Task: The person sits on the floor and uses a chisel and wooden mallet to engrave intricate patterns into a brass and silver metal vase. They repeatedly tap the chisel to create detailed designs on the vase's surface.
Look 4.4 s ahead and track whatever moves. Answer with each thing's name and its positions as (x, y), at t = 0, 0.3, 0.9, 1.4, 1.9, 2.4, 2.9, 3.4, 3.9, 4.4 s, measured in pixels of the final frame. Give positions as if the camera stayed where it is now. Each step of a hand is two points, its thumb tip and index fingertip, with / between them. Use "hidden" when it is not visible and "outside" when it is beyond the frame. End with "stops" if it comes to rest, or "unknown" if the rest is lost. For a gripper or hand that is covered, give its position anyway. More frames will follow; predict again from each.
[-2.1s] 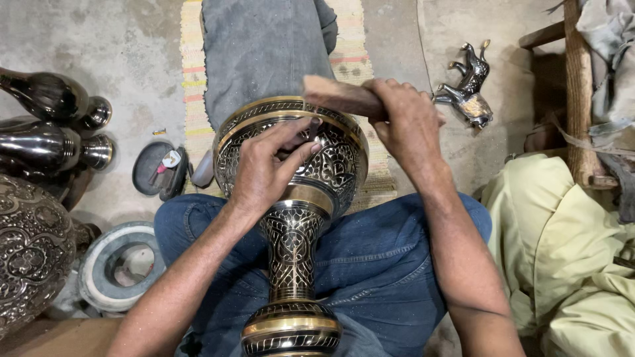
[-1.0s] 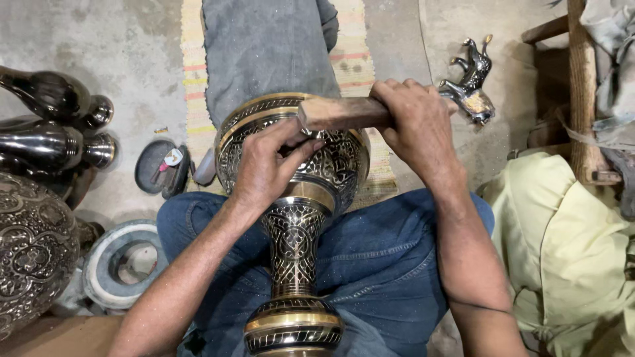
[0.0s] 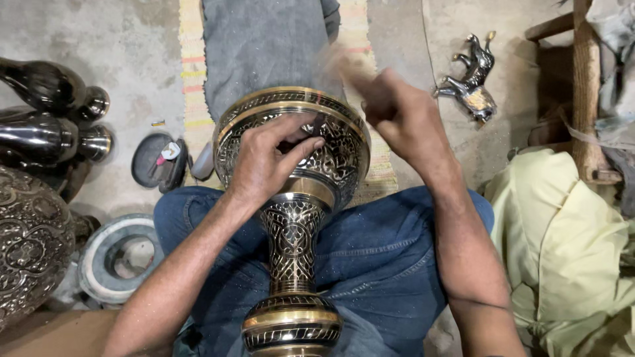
wooden mallet stick: (367, 84) (358, 110) (352, 111) (357, 112) (368, 92) (367, 86) (350, 113) (374, 81) (364, 95) (361, 96)
small metal chisel: (317, 125) (311, 133) (311, 134) (314, 137) (314, 126) (315, 125) (307, 136) (314, 127) (317, 129) (316, 123)
left hand: (317, 150)/(313, 122) (319, 148)/(311, 131) (317, 150)/(308, 138) (318, 150)/(312, 131) (315, 147)/(310, 118) (315, 150)/(310, 122) (314, 147)/(303, 136) (315, 147)/(311, 120) stops
right hand: (369, 111)/(384, 100) (372, 114)/(376, 98) (372, 120)/(368, 97) (369, 117)/(371, 98) (374, 116)/(380, 94) (370, 116)/(380, 101) (369, 118)/(369, 93) (371, 98)/(381, 82) (366, 115)/(373, 94) (362, 113)/(371, 91)

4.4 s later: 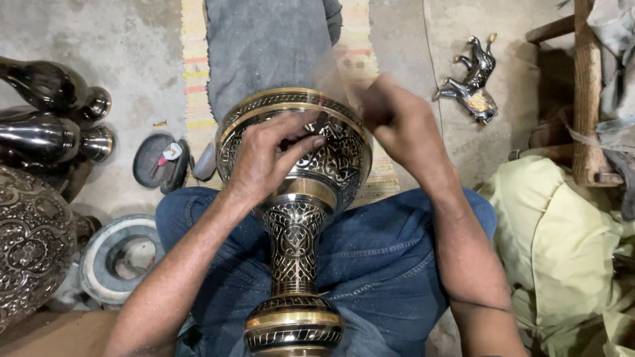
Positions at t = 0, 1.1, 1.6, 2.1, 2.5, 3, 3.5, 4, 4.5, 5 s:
wooden mallet stick: (365, 97) (389, 82) (360, 110) (359, 109) (361, 95) (359, 105) (374, 90) (363, 113) (358, 107) (378, 79)
right hand: (366, 114)/(375, 93) (372, 101)/(382, 96) (369, 109)/(374, 100) (371, 115)/(378, 98) (370, 109)/(380, 90) (372, 112)/(378, 101) (375, 112)/(379, 94) (378, 112)/(378, 101) (368, 114)/(375, 96) (366, 114)/(373, 99)

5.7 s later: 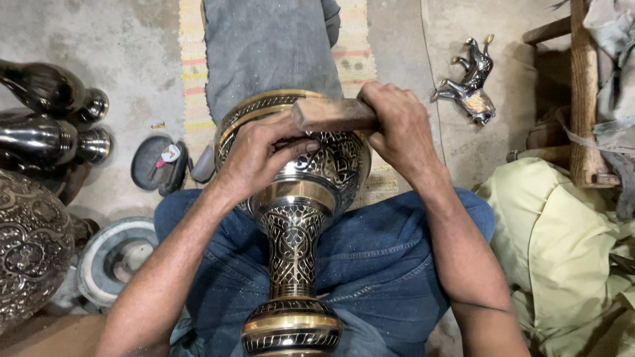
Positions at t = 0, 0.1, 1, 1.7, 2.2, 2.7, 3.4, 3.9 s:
wooden mallet stick: (351, 114) (366, 94) (365, 61) (356, 93) (360, 94) (360, 96) (358, 91) (365, 67)
small metal chisel: (311, 136) (318, 130) (319, 115) (317, 119) (316, 119) (316, 122) (314, 119) (314, 112)
left hand: (312, 151)/(313, 133) (312, 151)/(316, 122) (325, 132)/(316, 107) (324, 131)/(312, 111) (323, 133)/(312, 112) (323, 133)/(313, 123) (320, 132)/(311, 111) (319, 132)/(311, 107)
right hand: (368, 121)/(366, 99) (370, 119)/(368, 99) (368, 76)/(372, 61) (364, 90)/(365, 71) (374, 98)/(372, 75) (370, 98)/(365, 61) (372, 95)/(372, 75) (371, 96)/(369, 70)

